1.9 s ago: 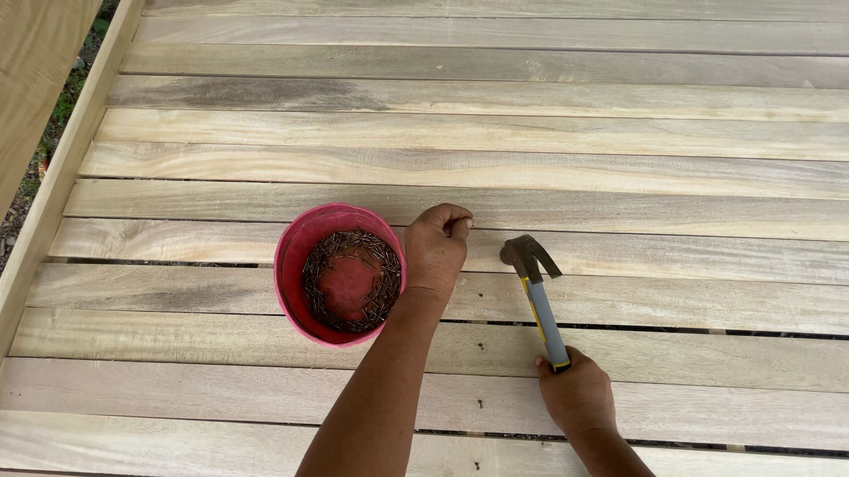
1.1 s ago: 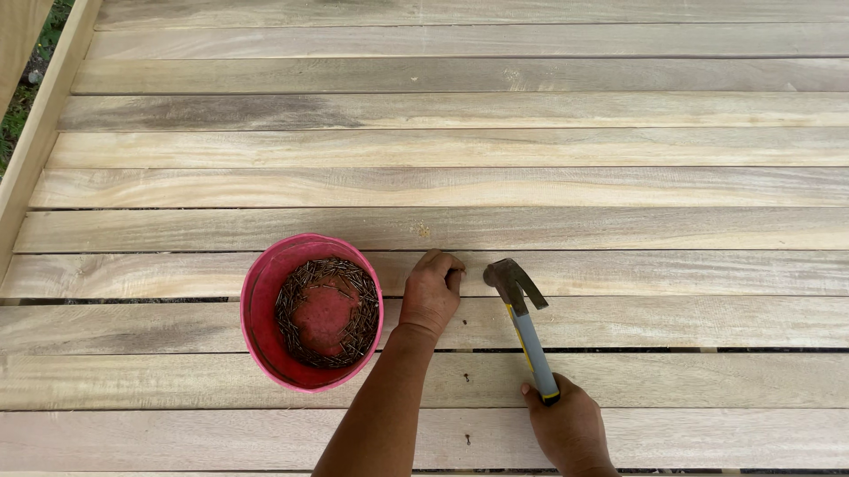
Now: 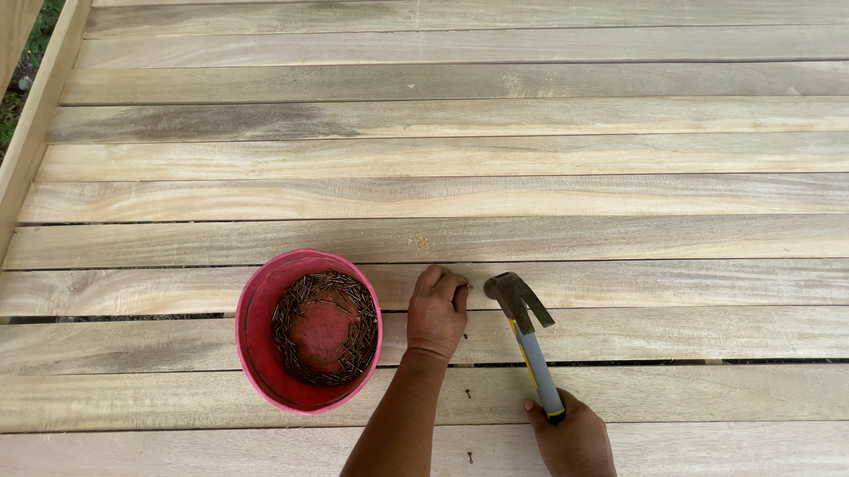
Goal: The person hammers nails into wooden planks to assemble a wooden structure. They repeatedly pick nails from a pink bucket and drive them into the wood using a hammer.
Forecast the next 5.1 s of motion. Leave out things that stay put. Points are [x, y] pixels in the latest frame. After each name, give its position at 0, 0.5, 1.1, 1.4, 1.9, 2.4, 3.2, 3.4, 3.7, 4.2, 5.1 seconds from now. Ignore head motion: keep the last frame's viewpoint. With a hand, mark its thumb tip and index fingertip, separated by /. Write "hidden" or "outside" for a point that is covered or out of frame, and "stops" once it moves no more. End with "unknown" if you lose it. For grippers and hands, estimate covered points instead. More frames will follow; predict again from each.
claw hammer with grey and yellow handle: [540, 374] [542, 388] [548, 396] [545, 388] [557, 357] [542, 340] [530, 323] [540, 317] [538, 315] stops
left hand: [465, 286]/[463, 284] [469, 289]/[467, 288] [470, 296]/[468, 295] [469, 293]/[465, 294] [452, 296]/[452, 293] [452, 296]/[451, 297] [455, 294]/[454, 277] [377, 277]/[380, 266] [368, 308]/[376, 284] [361, 312]/[359, 292] [365, 313]/[364, 308]
right hand: [528, 403]/[545, 400] [530, 414]/[547, 409] [530, 421]/[553, 414] [525, 413]/[545, 406] [535, 388]/[549, 401] [525, 378]/[544, 394] [511, 363]/[528, 375] [522, 350]/[538, 363] [524, 350]/[538, 361] [522, 346]/[536, 350] [523, 346]/[536, 352]

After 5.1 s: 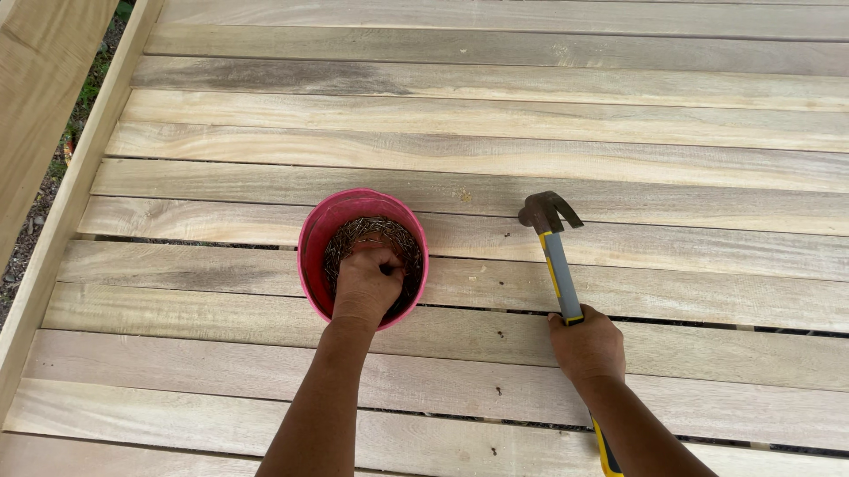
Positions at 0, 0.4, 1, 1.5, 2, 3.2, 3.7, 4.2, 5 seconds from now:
claw hammer with grey and yellow handle: [564, 284] [567, 286] [569, 291] [568, 312] [567, 327] [566, 300] [583, 286] [575, 268] [567, 263]
small metal nail: hidden [392, 260] [399, 217] [497, 182] [506, 192] stops
left hand: [401, 271]/[400, 266] [389, 254]/[394, 253] [396, 211]/[401, 209] [494, 198]/[495, 199] [503, 214]/[501, 211] [505, 218]/[503, 214] [483, 249]/[487, 230] [488, 257]/[489, 226] [485, 259]/[490, 224]
right hand: [551, 316]/[563, 325] [556, 317]/[567, 323] [558, 321]/[568, 329] [552, 338]/[564, 345] [550, 348]/[567, 355] [545, 323]/[559, 337] [552, 306]/[563, 327] [546, 297]/[559, 320] [547, 296]/[564, 313]

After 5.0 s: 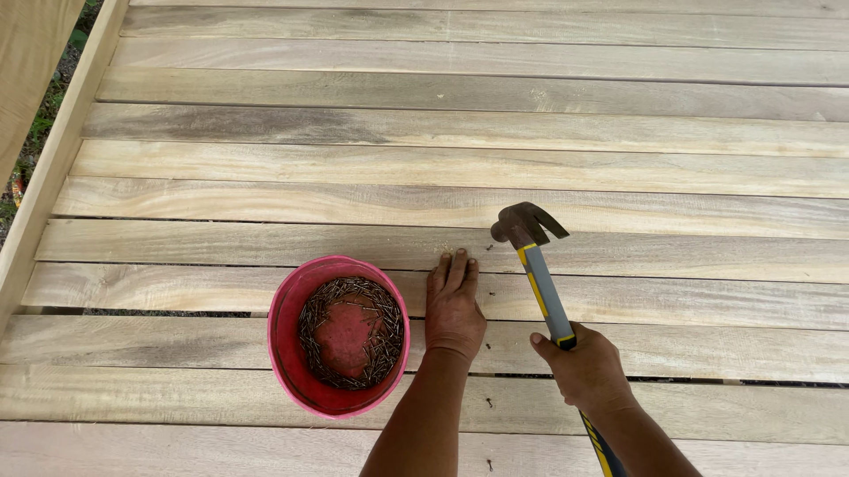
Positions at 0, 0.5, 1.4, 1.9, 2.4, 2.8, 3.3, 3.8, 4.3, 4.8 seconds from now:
claw hammer with grey and yellow handle: [550, 302] [555, 323] [573, 399] [584, 410] [576, 470] outside outside outside outside outside
pink bucket of nails: [340, 338] [340, 338] [350, 340] [339, 370] [298, 446] [314, 442] [251, 428] [157, 419] [170, 419] [170, 419]
left hand: [468, 297]/[472, 260] [462, 295]/[471, 251] [396, 370]/[401, 358] [368, 408]/[369, 399] [340, 463]/[339, 446] [367, 451]/[368, 441] [310, 446]/[313, 437] [248, 409]/[253, 394] [220, 416]/[229, 409] [217, 422]/[220, 411]
right hand: [532, 338]/[550, 354] [534, 357]/[549, 379] [550, 434]/[566, 460] [550, 443]/[561, 467] outside outside outside outside outside outside

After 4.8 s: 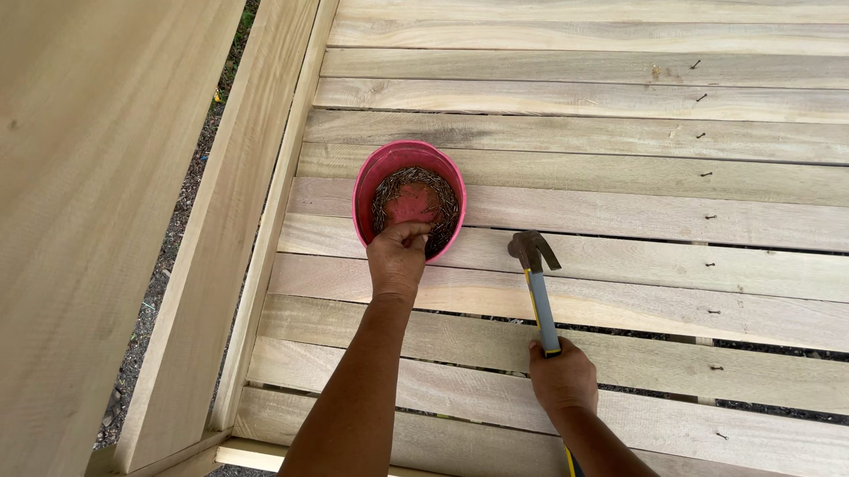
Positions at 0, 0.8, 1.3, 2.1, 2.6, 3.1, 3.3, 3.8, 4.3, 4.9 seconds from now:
claw hammer with grey and yellow handle: [544, 318] [554, 307] [556, 312] [552, 387] [540, 457] outside outside outside outside outside
small metal nail: hidden hidden [460, 402] hidden hidden [468, 448] [467, 449] [468, 445] stops
left hand: [423, 235]/[426, 226] [448, 280]/[447, 279] [470, 379]/[469, 383] [479, 415]/[477, 417] [476, 412]/[476, 413] [475, 405]/[476, 406] [473, 406]/[475, 405] [476, 407]/[476, 405] [476, 408]/[474, 407] [466, 406]/[470, 392]
right hand: [532, 342]/[540, 353] [543, 337]/[554, 350] [532, 350]/[547, 363] [523, 421]/[537, 443] outside outside outside outside outside outside

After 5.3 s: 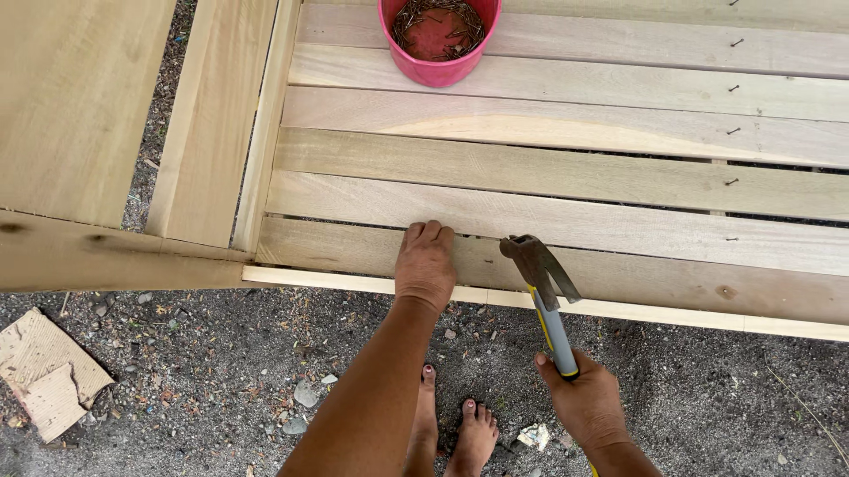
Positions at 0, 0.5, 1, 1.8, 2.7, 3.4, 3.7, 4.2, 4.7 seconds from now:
claw hammer with grey and yellow handle: [554, 334] [568, 359] [561, 360] [564, 355] [553, 353] [557, 348] [562, 358] [558, 350] [559, 335]

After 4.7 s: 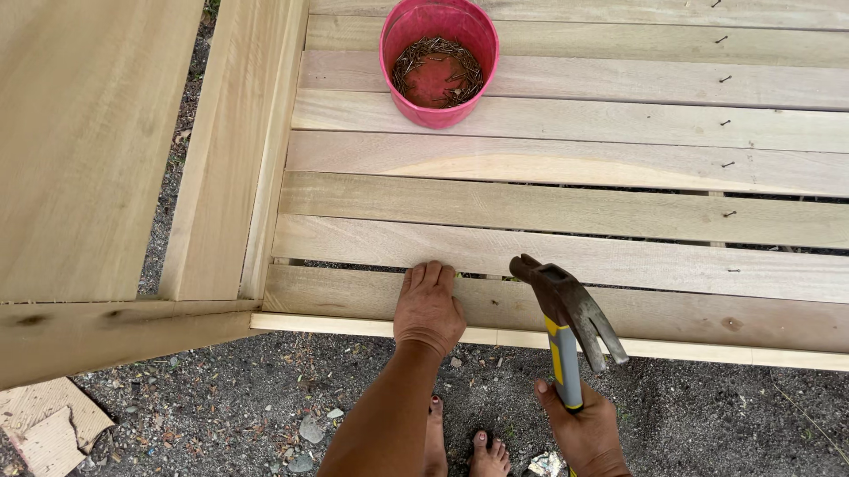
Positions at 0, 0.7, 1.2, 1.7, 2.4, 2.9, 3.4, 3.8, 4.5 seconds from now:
claw hammer with grey and yellow handle: [565, 363] [542, 372] [544, 362] [573, 372] [545, 360] [552, 356] [570, 229] [575, 235] [573, 254]
left hand: [452, 298]/[446, 268] [452, 296]/[446, 267] [452, 294]/[446, 268] [452, 295]/[447, 265] [448, 296]/[444, 266] [447, 299]/[445, 269] [444, 268]/[440, 224] [444, 136]/[452, 117] [468, 138]/[484, 132]
right hand: [535, 384]/[544, 399] [534, 398]/[546, 408] [534, 391]/[547, 402] [541, 384]/[549, 392] [544, 391]/[557, 400] [541, 390]/[555, 401] [549, 260]/[562, 282] [557, 263]/[568, 287] [560, 276]/[568, 296]

